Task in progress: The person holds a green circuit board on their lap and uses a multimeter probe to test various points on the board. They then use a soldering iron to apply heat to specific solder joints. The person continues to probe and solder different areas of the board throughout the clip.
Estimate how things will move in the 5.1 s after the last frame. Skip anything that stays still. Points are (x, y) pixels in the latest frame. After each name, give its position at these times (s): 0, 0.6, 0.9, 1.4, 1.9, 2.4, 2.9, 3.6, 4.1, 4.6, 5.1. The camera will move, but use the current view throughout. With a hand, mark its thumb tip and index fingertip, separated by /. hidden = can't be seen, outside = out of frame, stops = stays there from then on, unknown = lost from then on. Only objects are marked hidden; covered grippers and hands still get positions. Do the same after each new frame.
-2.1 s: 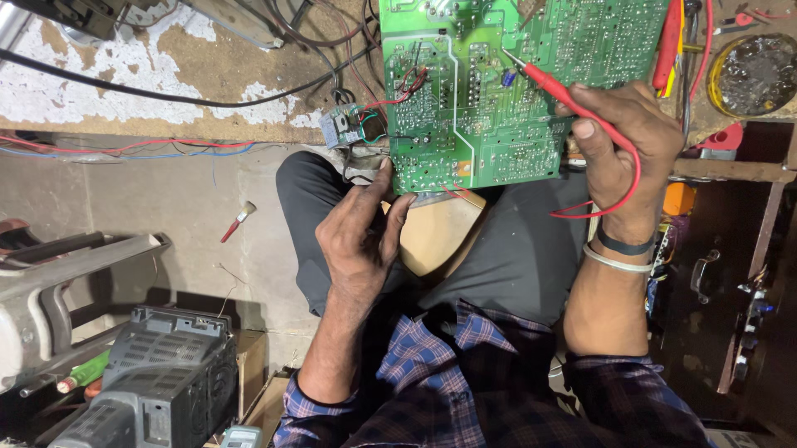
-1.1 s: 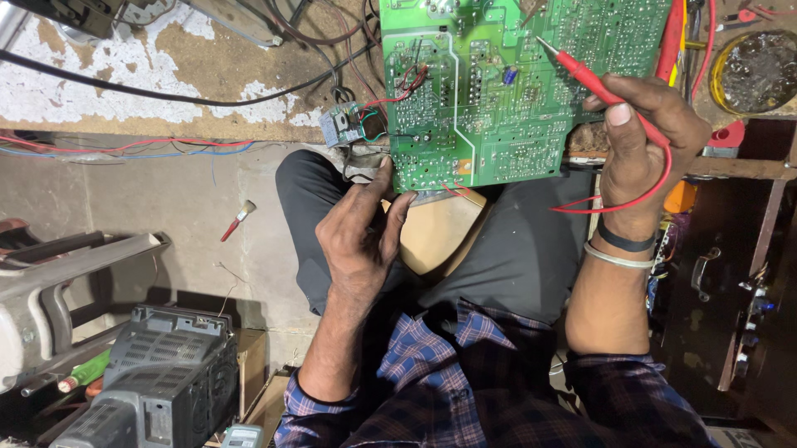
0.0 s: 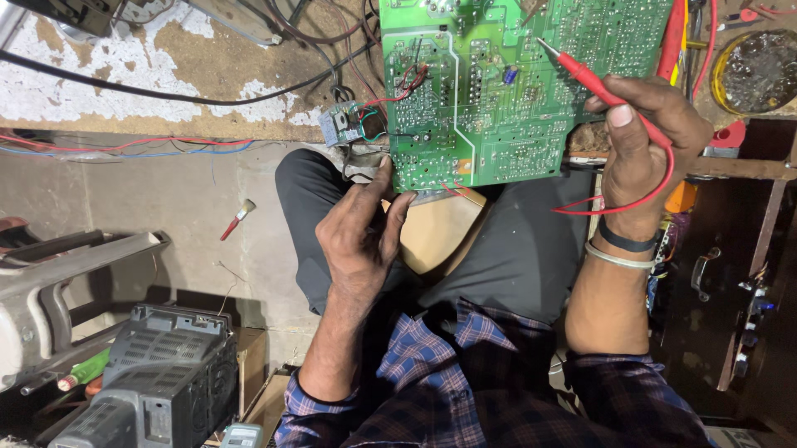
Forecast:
red multimeter probe: (589, 80) (587, 83) (609, 73) (632, 78) (650, 142) (635, 149) (634, 147) (633, 146) (633, 144) stops
right hand: (616, 110)/(616, 87) (616, 115)/(618, 92) (640, 103)/(639, 70) (628, 105)/(649, 87) (642, 123)/(649, 102) (596, 126)/(605, 119) (591, 120)/(601, 116) (594, 117)/(603, 115) (597, 118)/(605, 112) (595, 114)/(605, 109) (594, 113)/(606, 103)

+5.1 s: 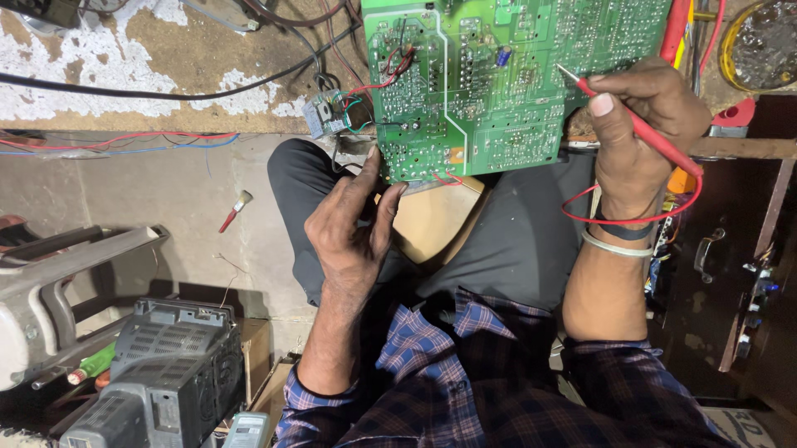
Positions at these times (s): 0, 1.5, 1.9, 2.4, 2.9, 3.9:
red multimeter probe: (633, 121) (620, 133) (606, 134) (609, 133) (613, 134) (611, 142)
right hand: (594, 94)/(607, 82) (580, 118)/(615, 101) (565, 122)/(593, 108) (567, 116)/(597, 109) (572, 117)/(605, 108) (567, 126)/(597, 117)

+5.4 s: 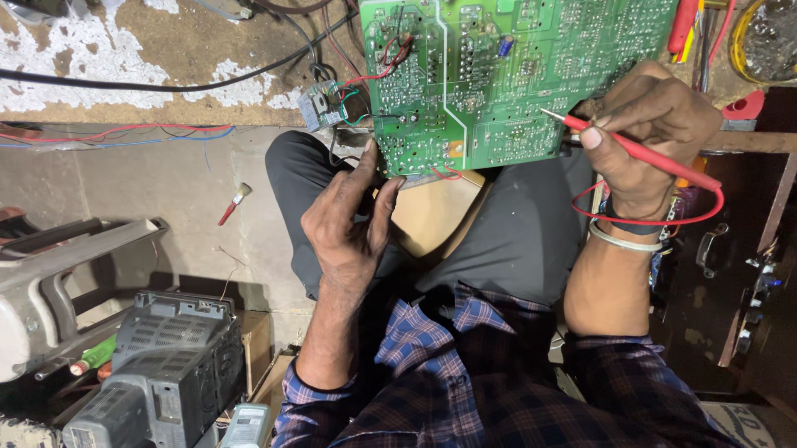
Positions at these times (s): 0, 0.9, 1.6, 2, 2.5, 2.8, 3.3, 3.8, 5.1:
red multimeter probe: (633, 148) (657, 146) (649, 147) (661, 146) (653, 151) (654, 150) (654, 150) (675, 147) (666, 151)
right hand: (585, 123)/(616, 120) (609, 117)/(641, 113) (600, 122)/(630, 112) (610, 120)/(641, 115) (597, 124)/(627, 117) (597, 121)/(628, 116) (600, 122)/(629, 117) (627, 111)/(673, 97) (616, 115)/(648, 107)

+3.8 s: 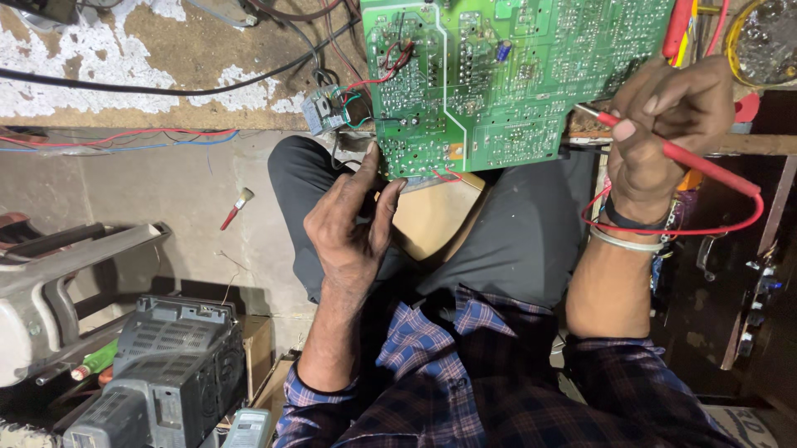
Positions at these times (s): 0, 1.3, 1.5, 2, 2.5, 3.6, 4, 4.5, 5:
red multimeter probe: (671, 149) (662, 153) (666, 155) (688, 147) (704, 182) (686, 159) (720, 128) (705, 130) (713, 137)
left hand: (400, 182)/(372, 147) (397, 183)/(371, 149) (396, 182)/(370, 144) (412, 195)/(366, 145) (395, 207)/(388, 197) (439, 262)/(444, 257) (449, 266)/(452, 261) (440, 261)/(442, 258) (441, 260)/(444, 259)
right hand: (624, 115)/(668, 100) (613, 118)/(644, 111) (612, 121)/(641, 115) (670, 122)/(687, 100) (733, 181)/(691, 127) (676, 118)/(687, 103) (703, 72)/(724, 69) (694, 73)/(708, 73) (785, 135)/(740, 49)

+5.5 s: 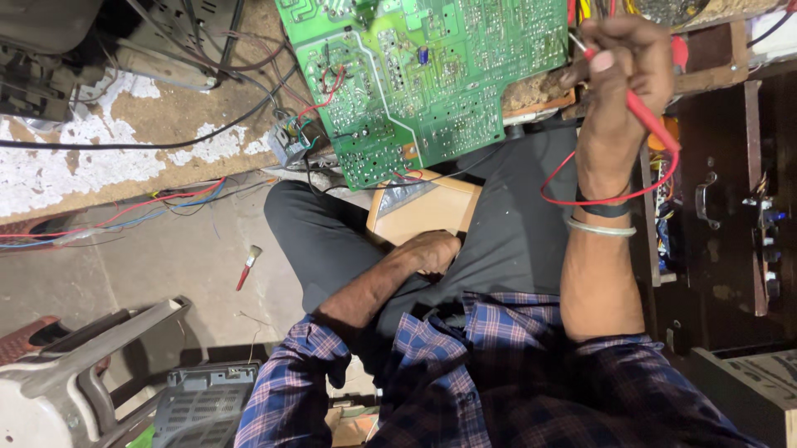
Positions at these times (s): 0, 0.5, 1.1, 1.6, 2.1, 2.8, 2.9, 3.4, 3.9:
red multimeter probe: (630, 98) (619, 90) (614, 91) (609, 88) (610, 90) (605, 98) (608, 95) (600, 99) (605, 95)
left hand: (440, 269)/(439, 268) (440, 261)/(449, 259) (442, 254)/(449, 256) (443, 256)/(449, 257) (444, 258)/(450, 254) (448, 257)/(457, 250) (449, 256)/(457, 251) (454, 251)/(458, 247) (458, 248)/(463, 246)
right hand: (605, 52)/(609, 32) (589, 53)/(607, 45) (578, 51)/(599, 48) (571, 52)/(596, 45) (573, 55)/(596, 48) (572, 63)/(587, 57) (572, 60)/(590, 45) stops

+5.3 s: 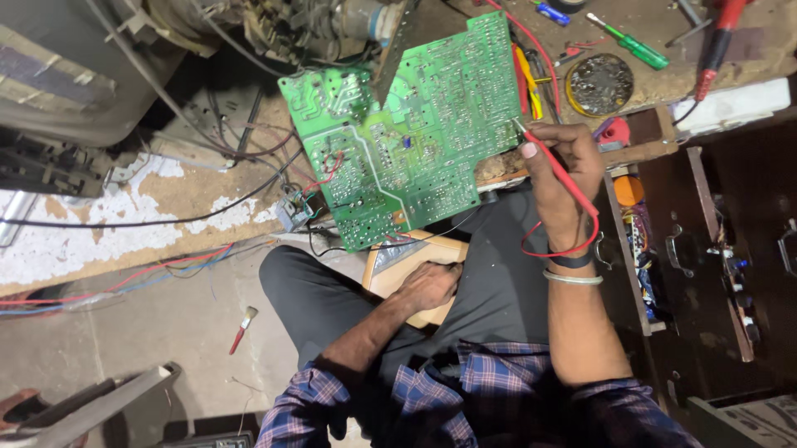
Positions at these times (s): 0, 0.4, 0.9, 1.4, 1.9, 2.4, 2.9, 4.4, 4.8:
red multimeter probe: (558, 169) (556, 212) (499, 236) (462, 263) (435, 295) (461, 248) (448, 233) stops
right hand: (526, 142)/(538, 132) (529, 191)/(538, 183) (466, 215)/(479, 202) (432, 248)/(436, 229) (410, 292)/(412, 268) (434, 237)/(446, 228) (422, 224)/(435, 220) stops

